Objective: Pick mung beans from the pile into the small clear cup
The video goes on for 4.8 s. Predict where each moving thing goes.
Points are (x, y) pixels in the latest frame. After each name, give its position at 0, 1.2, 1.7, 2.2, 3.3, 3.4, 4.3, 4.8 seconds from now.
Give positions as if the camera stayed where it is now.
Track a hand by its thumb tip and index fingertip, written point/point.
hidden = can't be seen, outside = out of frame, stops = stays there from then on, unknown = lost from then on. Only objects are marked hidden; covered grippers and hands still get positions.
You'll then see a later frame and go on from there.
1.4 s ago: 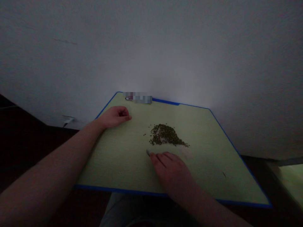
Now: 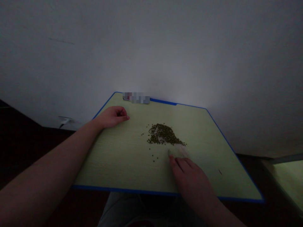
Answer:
clear plastic protractor-like scraper: (170, 153) (167, 147) (167, 146) (164, 152) (148, 151) (149, 155) (160, 176) (163, 182)
right hand: (182, 170)/(169, 157) (177, 161)/(167, 149) (177, 160)/(166, 149) (175, 167)/(165, 155) (156, 147)/(148, 148) (157, 151)/(147, 152) (169, 174)/(159, 168) (173, 181)/(162, 174)

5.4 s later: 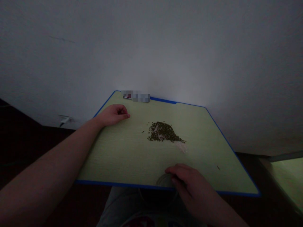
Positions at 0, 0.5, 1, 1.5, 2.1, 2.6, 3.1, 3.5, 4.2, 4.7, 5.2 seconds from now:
clear plastic protractor-like scraper: (164, 180) (155, 176) (148, 169) (185, 123) (191, 122) (162, 154) (161, 147) (172, 111) (142, 127) (149, 143) (154, 143)
left hand: (130, 117)/(125, 116) (130, 116)/(125, 116) (130, 116)/(125, 116) (130, 108)/(127, 111) (134, 112)/(131, 115) stops
right hand: (175, 179)/(164, 174) (171, 176)/(156, 177) (162, 174)/(149, 169) (191, 125)/(188, 121) (194, 125)/(194, 121) (170, 165)/(162, 160) (172, 157)/(161, 150) (176, 112)/(173, 111) (146, 124)/(139, 123) (149, 135)/(142, 141) (156, 134)/(152, 143)

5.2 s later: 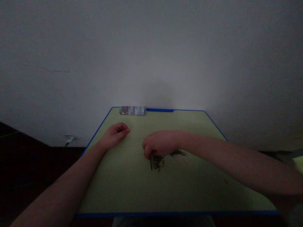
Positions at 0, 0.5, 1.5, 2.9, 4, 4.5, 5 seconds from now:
clear plastic protractor-like scraper: (151, 163) (166, 168) (180, 177) (167, 162) (164, 161) (162, 162) (162, 163)
left hand: (130, 130)/(127, 133) (130, 130)/(127, 133) (128, 124)/(126, 119) (129, 133)/(124, 136) stops
right hand: (153, 153)/(150, 162) (176, 168)/(168, 168) (192, 179)/(185, 179) (178, 171)/(169, 169) (173, 163)/(165, 161) (172, 164)/(164, 163) (170, 164)/(161, 162)

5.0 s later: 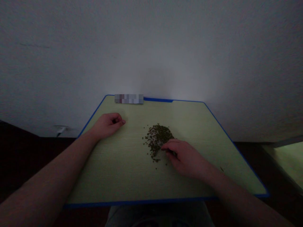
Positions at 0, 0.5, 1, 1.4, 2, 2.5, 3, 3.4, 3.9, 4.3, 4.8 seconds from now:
clear plastic protractor-like scraper: (160, 152) (157, 149) (158, 148) (155, 146) (150, 159) (160, 168) (173, 165) (179, 171) (175, 166) (159, 164) (182, 149)
right hand: (169, 153)/(160, 151) (163, 150)/(155, 147) (166, 148)/(158, 145) (161, 146)/(154, 145) (156, 153)/(149, 157) (167, 163)/(160, 165) (181, 164)/(173, 162) (190, 172)/(180, 166) (185, 167)/(175, 163) (168, 163)/(159, 161) (189, 150)/(181, 146)

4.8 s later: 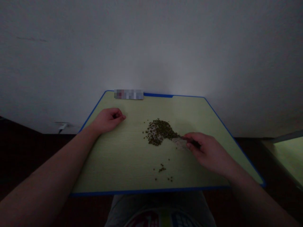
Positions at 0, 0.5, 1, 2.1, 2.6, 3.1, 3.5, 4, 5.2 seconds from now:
clear plastic protractor-like scraper: (181, 142) (184, 149) (175, 148) (162, 172) (165, 178) (170, 180) (159, 168) (145, 177) (157, 180)
right hand: (188, 143)/(181, 139) (193, 152)/(187, 150) (182, 148)/(176, 147) (172, 170)/(166, 172) (175, 177)/(168, 177) (180, 181)/(171, 178) (168, 166)/(161, 165) (153, 171)/(145, 173) (167, 178)/(160, 179)

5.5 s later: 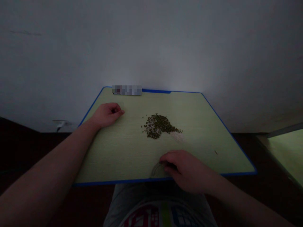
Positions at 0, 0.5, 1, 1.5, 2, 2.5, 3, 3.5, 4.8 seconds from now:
clear plastic protractor-like scraper: (159, 170) (149, 162) (151, 171) (160, 173) (164, 174) (175, 160) (154, 146) (166, 145) (159, 143)
right hand: (168, 169)/(160, 169) (159, 159)/(151, 160) (157, 166)/(149, 167) (166, 167)/(158, 170) (172, 171)/(163, 171) (188, 165)/(177, 159) (160, 159)/(152, 151) (173, 158)/(163, 149) (165, 157)/(157, 148)

